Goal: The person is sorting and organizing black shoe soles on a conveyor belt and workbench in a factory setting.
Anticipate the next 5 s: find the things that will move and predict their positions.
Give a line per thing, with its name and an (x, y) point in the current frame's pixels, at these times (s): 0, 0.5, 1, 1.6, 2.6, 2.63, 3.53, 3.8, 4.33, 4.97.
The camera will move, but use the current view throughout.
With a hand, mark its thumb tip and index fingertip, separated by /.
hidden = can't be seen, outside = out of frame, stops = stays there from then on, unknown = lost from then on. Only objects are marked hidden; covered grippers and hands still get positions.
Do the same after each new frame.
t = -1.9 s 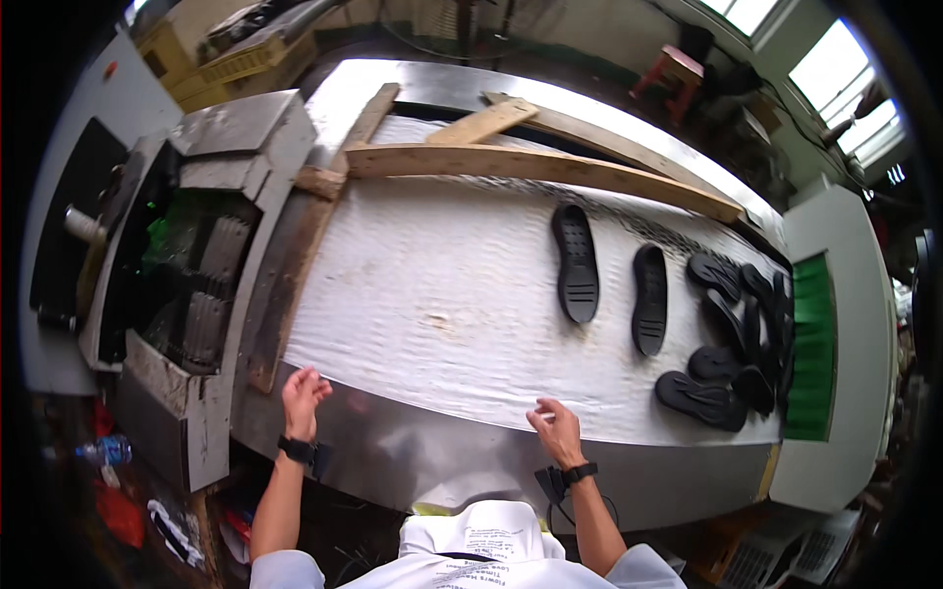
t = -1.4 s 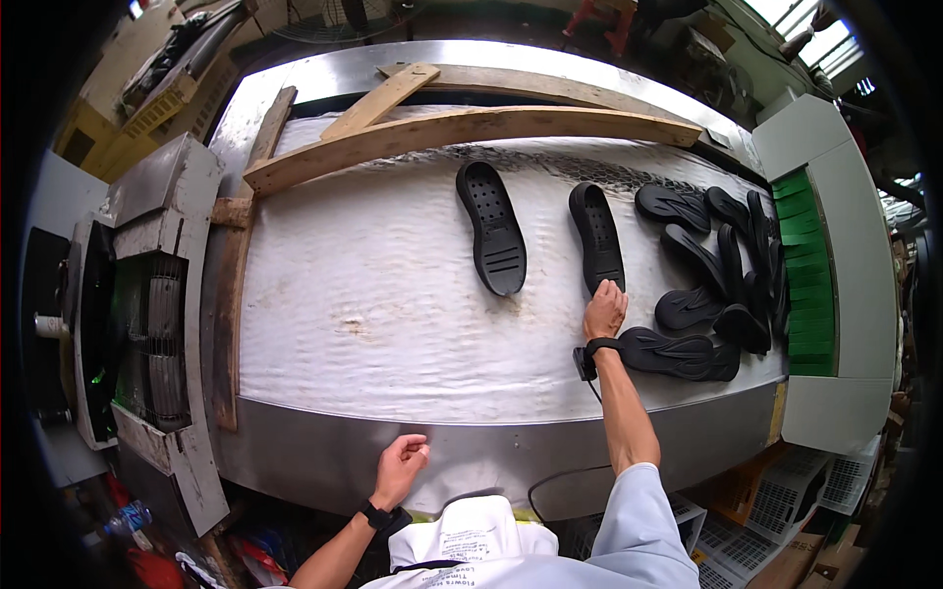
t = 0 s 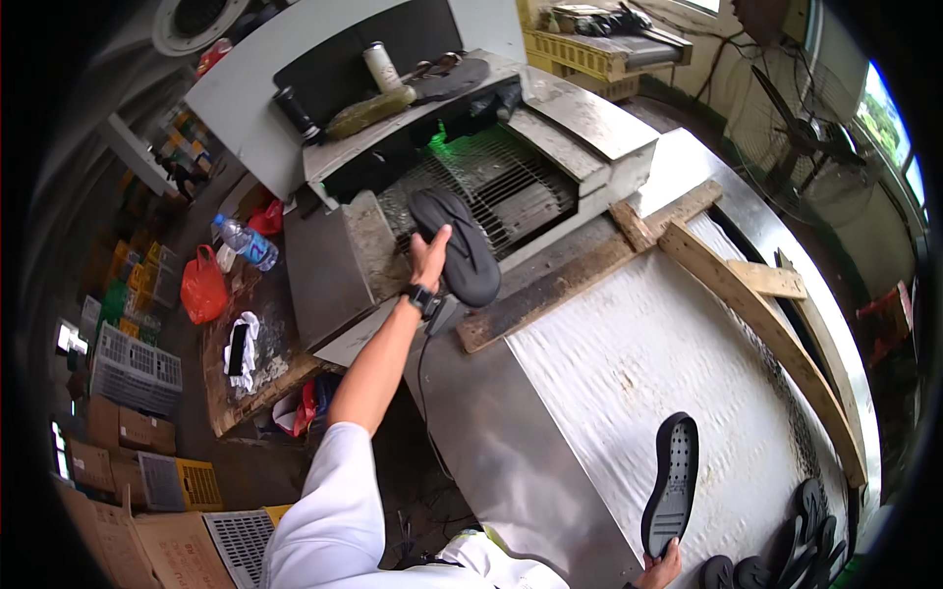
black shoe sole: (457, 247) (377, 208) (377, 208) hidden hidden hidden hidden hidden hidden hidden
black shoe sole: (672, 483) (597, 460) (540, 334) (485, 194) hidden hidden hidden hidden hidden hidden
black shoe sole: (718, 574) (718, 574) (718, 574) (718, 574) (720, 586) (720, 587) (691, 531) (529, 357) (388, 216) (388, 216)
black shoe sole: outside outside outside outside outside outside outside (676, 588) (591, 481) (518, 276)
left hand: (431, 227)/(418, 232) (560, 467)/(574, 422) (528, 389)/(525, 368) (526, 339)/(527, 332) (673, 565)/(712, 549) (673, 566)/(712, 550) (630, 537)/(629, 487) (537, 361)/(495, 338) (561, 432)/(548, 390) (530, 328)/(534, 335)
right hand: (656, 545)/(667, 535) (664, 522)/(655, 524) (659, 523)/(640, 519) (620, 546)/(615, 544) outside outside outside (680, 584)/(675, 583) (631, 487)/(632, 480) (601, 502)/(602, 493)

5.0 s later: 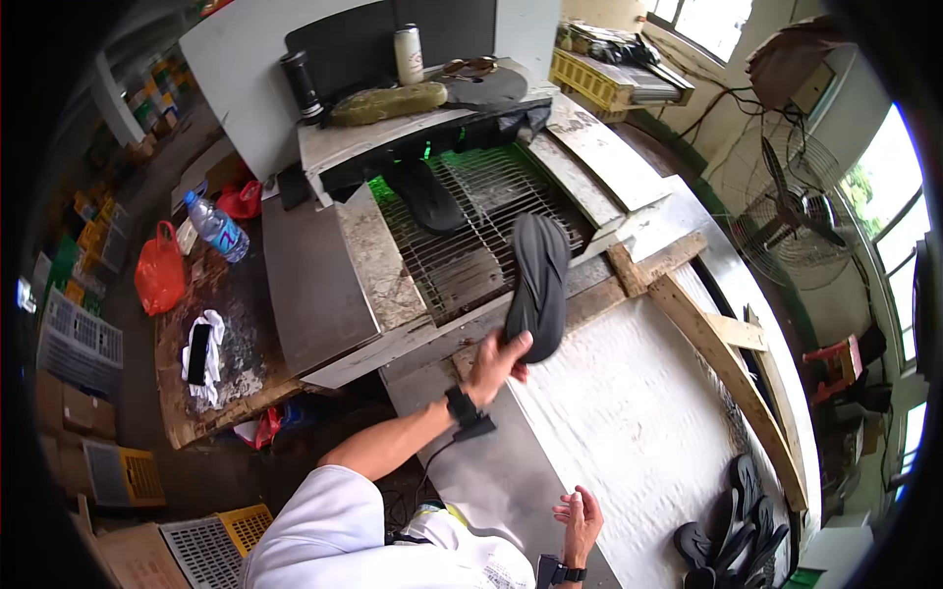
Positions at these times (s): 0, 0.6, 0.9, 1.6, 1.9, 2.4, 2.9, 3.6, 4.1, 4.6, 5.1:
black shoe sole: (538, 287) (504, 221) hidden hidden hidden hidden hidden hidden hidden hidden hidden
black shoe sole: (693, 543) (693, 543) (693, 543) (689, 547) (678, 542) (529, 342) (432, 234) hidden hidden hidden hidden
black shoe sole: outside outside outside (683, 587) (676, 588) (635, 545) (595, 505) (506, 225) (545, 229) hidden hidden
black shoe sole: (735, 546) (735, 546) (735, 546) (735, 546) (735, 546) (735, 546) (735, 546) (735, 546) (714, 536) (727, 572) (650, 569)
black shoe sole: (723, 520) (723, 520) (723, 520) (723, 520) (723, 520) (723, 520) (723, 520) (723, 520) (723, 520) (723, 520) (705, 504)
left hand: (529, 335)/(527, 340) (546, 463)/(547, 460) (579, 557)/(578, 552) (667, 539)/(676, 514) (651, 548)/(637, 533) (507, 355)/(503, 349) (553, 490)/(564, 480) (458, 213)/(469, 221) (551, 526)/(551, 519) (665, 564)/(677, 545) (625, 584)/(621, 566)
right hand: (579, 495)/(576, 488) (610, 544)/(616, 542) outside outside outside (614, 574)/(616, 571) (587, 536)/(575, 531) (555, 538)/(546, 535) (673, 558)/(694, 556) outside/(732, 588) (703, 528)/(728, 528)

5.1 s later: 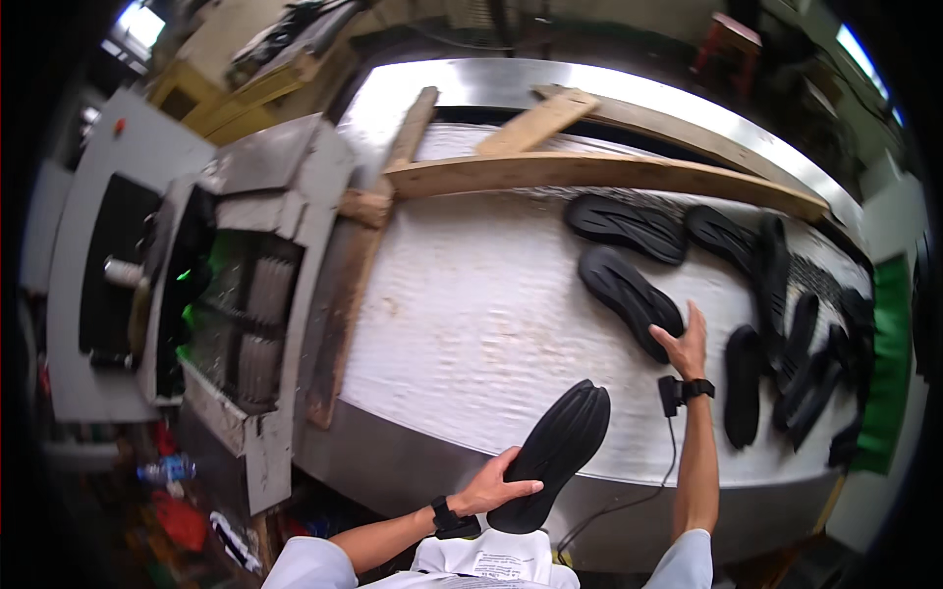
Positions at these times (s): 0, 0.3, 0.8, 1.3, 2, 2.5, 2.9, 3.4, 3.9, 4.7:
black shoe sole: (553, 454) (398, 416) (213, 363) (192, 360) hidden hidden hidden hidden hidden hidden
black shoe sole: (631, 302) (596, 304) (525, 413) (392, 473) (219, 332) hidden hidden hidden hidden hidden
black shoe sole: (743, 386) (743, 386) (743, 386) (743, 386) (743, 386) (678, 399) (553, 427) (453, 452) (437, 447) (201, 379)
black shoe sole: (625, 227) (625, 227) (625, 227) (625, 227) (625, 227) (625, 227) (625, 227) (552, 216) (543, 306) (374, 530)
left hand: (542, 483)/(541, 458) (403, 432)/(398, 416) (222, 357)/(196, 357) (403, 482)/(399, 454) (332, 377)/(321, 358) (553, 496)/(562, 460) (525, 461)/(521, 434) (452, 482)/(442, 466) (442, 471)/(432, 451) (396, 485)/(411, 456)
right hand: (654, 329)/(692, 301) (619, 345)/(639, 341) (554, 442)/(575, 430) (476, 465)/(481, 433) (624, 453)/(651, 435) (677, 436)/(679, 444) (653, 411)/(644, 406) (565, 248)/(587, 195) (574, 344)/(597, 289) (500, 533)/(473, 474)

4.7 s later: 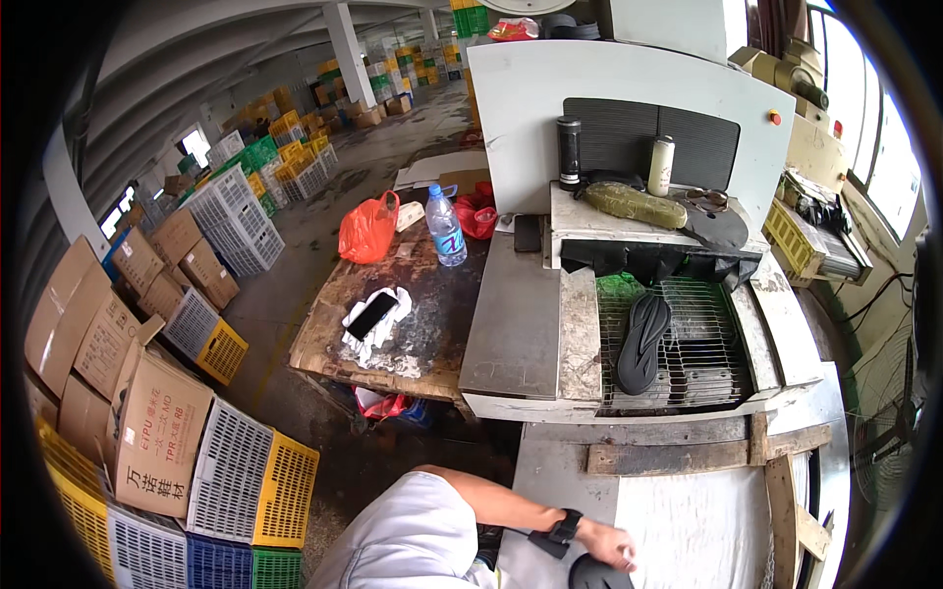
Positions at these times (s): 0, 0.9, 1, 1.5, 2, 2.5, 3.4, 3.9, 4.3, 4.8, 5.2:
black shoe sole: (600, 576) (677, 345) (677, 345) hidden hidden hidden hidden hidden hidden hidden hidden
black shoe sole: hidden hidden hidden hidden hidden outside (656, 381) (658, 361) hidden hidden hidden
black shoe sole: hidden hidden hidden hidden hidden outside outside (682, 567) (694, 357) (714, 351) (714, 351)
left hand: (630, 572)/(628, 561) (648, 490)/(648, 492) (631, 515)/(631, 516) outside outside outside (652, 406)/(648, 369) (633, 564)/(656, 536) (678, 356)/(671, 328) outside outside

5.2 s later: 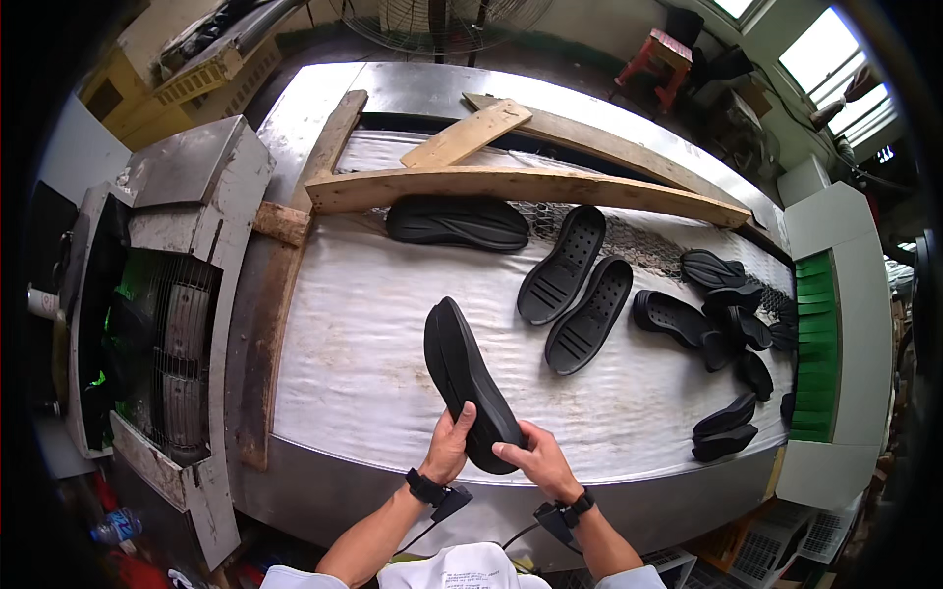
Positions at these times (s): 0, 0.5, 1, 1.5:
black shoe sole: (471, 386) (390, 415) (151, 416) (130, 415)
black shoe sole: (561, 265) (558, 260) (532, 306) (401, 471)
left hand: (466, 408)/(477, 399) (391, 437)/(386, 423) (162, 407)/(145, 411) (389, 523)/(382, 483)
right hand: (503, 433)/(505, 415) (544, 312)/(548, 283) (608, 297)/(611, 290) (447, 393)/(450, 368)

